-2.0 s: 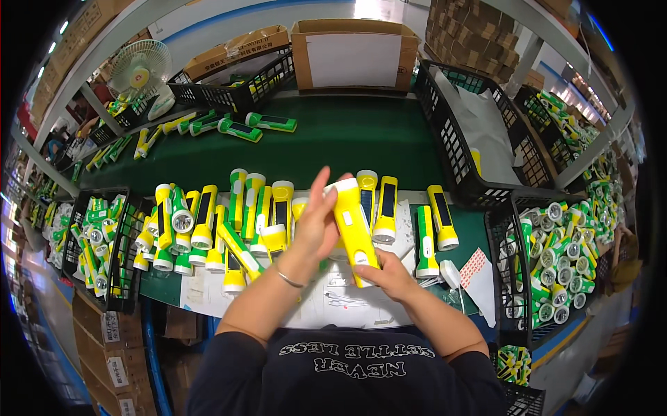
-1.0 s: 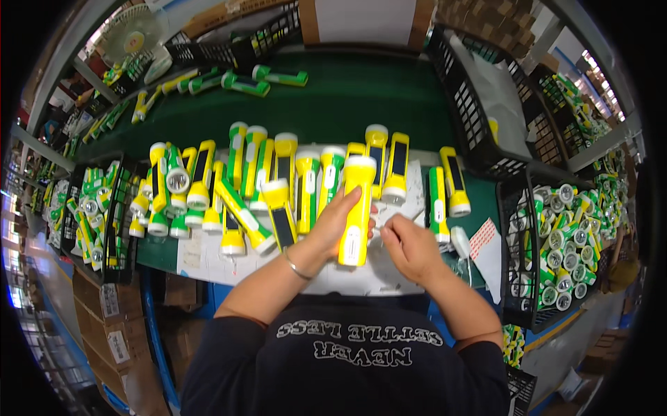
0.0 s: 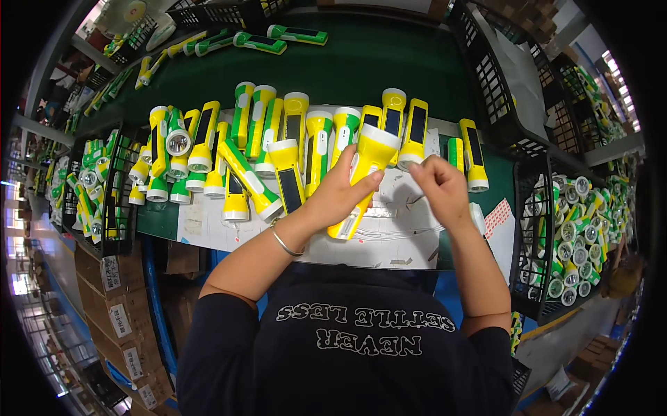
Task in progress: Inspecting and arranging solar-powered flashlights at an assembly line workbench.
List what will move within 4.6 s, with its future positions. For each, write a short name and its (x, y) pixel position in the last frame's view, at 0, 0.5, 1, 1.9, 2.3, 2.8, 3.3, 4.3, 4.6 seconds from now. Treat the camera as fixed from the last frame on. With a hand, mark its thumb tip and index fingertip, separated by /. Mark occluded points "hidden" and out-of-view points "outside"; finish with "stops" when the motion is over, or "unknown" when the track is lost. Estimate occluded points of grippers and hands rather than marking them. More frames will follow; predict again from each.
yellow-green solar flashlight: (362, 182) (358, 198) (335, 216) (354, 194) (356, 191) (361, 160) (533, 105) (521, 106) (521, 106)
yellow-green solar flashlight: (297, 35) (297, 35) (297, 35) (297, 35) (297, 35) (297, 35) (297, 35) (465, 112) (559, 184)
white multi-head charging cable: (417, 229) (418, 227) (420, 225) (444, 218) (439, 218) (404, 234) stops
left hand: (380, 178)/(368, 154) (315, 218)/(322, 187) (340, 229)/(331, 189) (361, 211)/(348, 167) (360, 210)/(349, 164) (380, 172)/(363, 130) (342, 54)/(327, 25) (369, 122)/(377, 72) (347, 167)/(347, 131)
right hand: (405, 173)/(424, 187) (406, 219)/(408, 172) (356, 224)/(371, 199) (376, 206)/(377, 209) (372, 204)/(375, 211) (367, 212)/(370, 183) (531, 106)/(544, 116) (472, 128)/(461, 104) (529, 174)/(541, 141)

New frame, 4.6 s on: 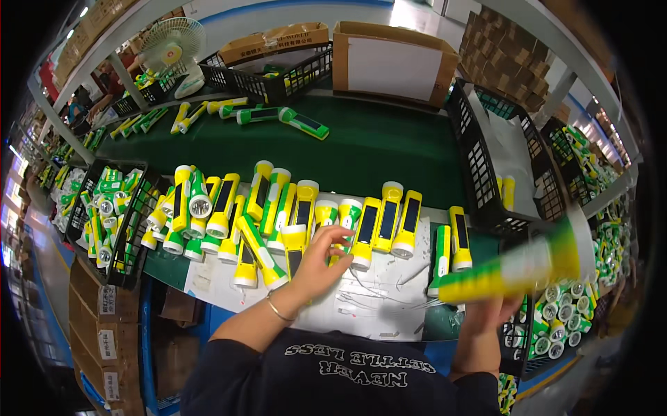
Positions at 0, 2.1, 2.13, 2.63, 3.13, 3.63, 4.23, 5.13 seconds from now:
yellow-green solar flashlight: (516, 265) (353, 267) (352, 269) (360, 276) (341, 259) (358, 261) (364, 266) (341, 247)
white multi-head charging cable: (412, 305) (412, 305) (412, 305) (412, 305) (410, 304) (383, 293) (386, 295) (412, 305)
left hand: (350, 259)/(353, 232) (365, 269)/(362, 256) (365, 272)/(362, 258) (319, 292)/(323, 271) (340, 286)/(333, 263) (357, 287)/(348, 257) (360, 285)/(355, 257) (352, 274)/(337, 250)
right hand: (487, 263)/(500, 236) (376, 279)/(392, 285) (383, 273)/(395, 278) (392, 299)/(397, 260) (356, 280)/(366, 273) (378, 274)/(376, 272) (380, 278)/(382, 282) (353, 307)/(356, 297)

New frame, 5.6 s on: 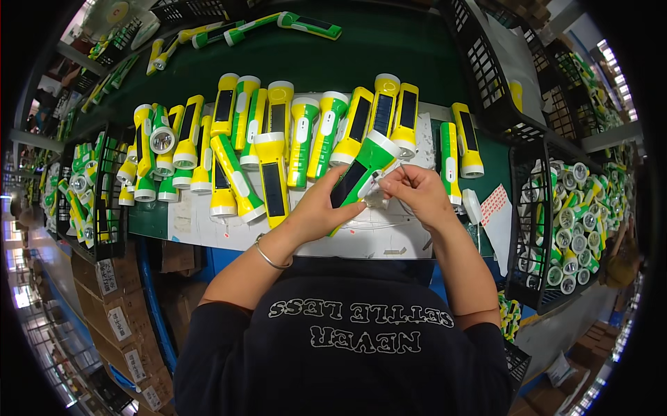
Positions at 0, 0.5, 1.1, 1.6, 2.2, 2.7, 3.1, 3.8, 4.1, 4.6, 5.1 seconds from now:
yellow-green solar flashlight: (360, 177) (360, 171) (322, 165) (327, 182) (392, 195) (383, 162) (389, 167) (377, 160) (139, 181) (88, 302) hidden
white multi-head charging cable: (401, 213) (397, 209) (443, 211) (426, 216) (446, 212) (449, 207) (451, 210) (448, 207) (439, 206) (424, 204) (411, 202)
left hand: (363, 209)/(354, 171) (357, 196)/(348, 156) (337, 191)/(320, 162) (286, 205)/(329, 171) (376, 201)/(381, 181) (359, 169)/(379, 173) (366, 180)/(378, 173) (348, 175)/(357, 164) (131, 221)/(149, 190) (83, 300)/(87, 296) (71, 265)/(70, 262)
right hand: (382, 185)/(382, 186) (380, 178)/(382, 182) (370, 199)/(375, 183) (356, 224)/(357, 214) (381, 215)/(379, 203) (396, 208)/(391, 219) (393, 207)/(396, 222) (386, 205)/(388, 220) (408, 205)/(406, 190) (355, 184)/(353, 169) (345, 69)/(357, 63)

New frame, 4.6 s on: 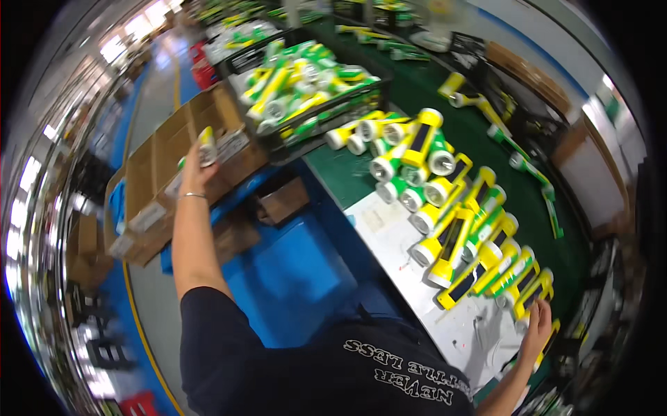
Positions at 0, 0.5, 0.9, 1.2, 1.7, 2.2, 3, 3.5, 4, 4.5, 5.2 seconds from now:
yellow-green solar flashlight: (552, 211) (552, 211) (558, 206) (560, 242) (532, 300) (524, 294) (520, 298) (518, 304) (505, 296) (519, 303) (518, 301)
white multi-head charging cable: (507, 348) (499, 342) (499, 342) (499, 342) (499, 342) (499, 342) (499, 342) (499, 342) (510, 355) (504, 341) (533, 352)
left hand: (204, 140)/(211, 143) (244, 111)/(241, 107) (525, 201)/(527, 188) (563, 223)/(565, 236) (547, 282)/(543, 298) (539, 281)/(532, 287) (532, 299)/(527, 291) (494, 298)/(506, 286) (503, 313)/(507, 288) (511, 317)/(524, 292) (510, 315)/(523, 289)
right hand: (534, 309)/(535, 302) (552, 248)/(555, 248) (555, 221)/(561, 223) (565, 261)/(557, 268) (536, 336)/(527, 330) (522, 317)/(527, 317) (529, 310)/(532, 324) (530, 332)/(542, 308) (503, 303)/(511, 300) (521, 317)/(517, 318) (521, 312)/(516, 315)

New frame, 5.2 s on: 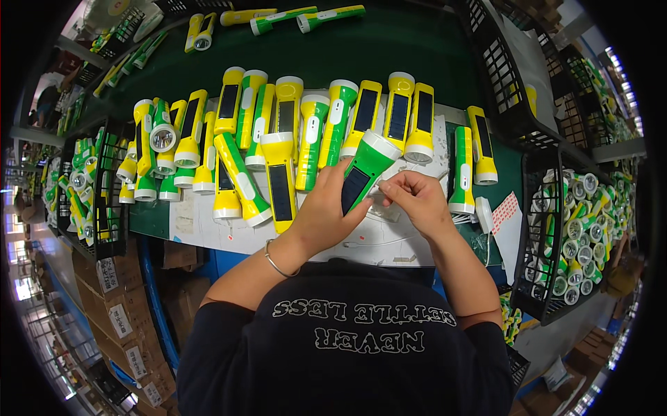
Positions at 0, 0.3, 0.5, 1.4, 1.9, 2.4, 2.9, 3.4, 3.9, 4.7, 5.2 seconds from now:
yellow-green solar flashlight: (361, 179) (328, 167) (337, 186) (363, 183) (354, 192) (354, 206) (326, 179) (372, 168) (373, 168) (341, 170) (362, 181)
white multi-head charging cable: (459, 218) (456, 214) (439, 220) (458, 215) (457, 216) (468, 215) (454, 215) (466, 213) (459, 216) (442, 217) (424, 229)
left hand: (365, 205)/(351, 160) (344, 188)/(321, 151) (351, 199)/(336, 171) (367, 212)/(354, 168) (359, 211)/(342, 171) (319, 208)/(358, 169) (332, 191)/(344, 167) (362, 162)/(360, 136) (369, 173)/(361, 136) (319, 163)/(322, 144) (348, 176)/(345, 153)
right hand: (382, 187)/(382, 193) (379, 214)/(384, 194) (365, 249)/(362, 236) (385, 193)/(386, 200) (382, 220)/(385, 224) (415, 184)/(422, 182) (389, 188)/(397, 181) (393, 207)/(393, 206) (386, 204)/(389, 207) (370, 218)/(374, 213) (440, 196)/(443, 188)

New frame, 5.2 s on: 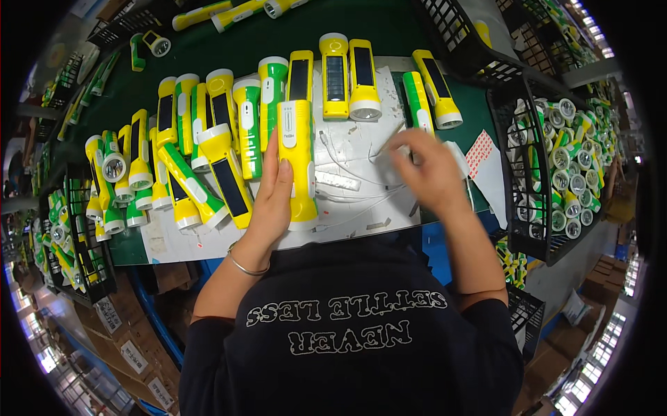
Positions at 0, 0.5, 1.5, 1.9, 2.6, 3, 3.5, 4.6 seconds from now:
yellow-green solar flashlight: (297, 163) (271, 191) (252, 228) (260, 223) (295, 374) (274, 324) (288, 293) (288, 290)
yellow-green solar flashlight: (418, 109) (379, 125) (398, 116) (398, 116) hidden hidden hidden hidden
thin metal pick tool: (387, 142) (405, 119) (375, 198) (364, 225) hidden hidden (281, 292) (281, 288)
left hand: (277, 162)/(273, 137) (261, 193)/(258, 159) (251, 234)/(240, 195) (269, 248)/(243, 196) (306, 393)/(299, 373) (277, 333)/(274, 325) (285, 300)/(283, 295) (289, 296)/(284, 291)
right hand: (393, 158)/(394, 148) (394, 126)/(390, 120) (432, 160)/(435, 150) (360, 234)/(368, 233) (281, 351)/(277, 339) (321, 204)/(326, 198) (337, 101)/(355, 99) (337, 105)/(349, 102)

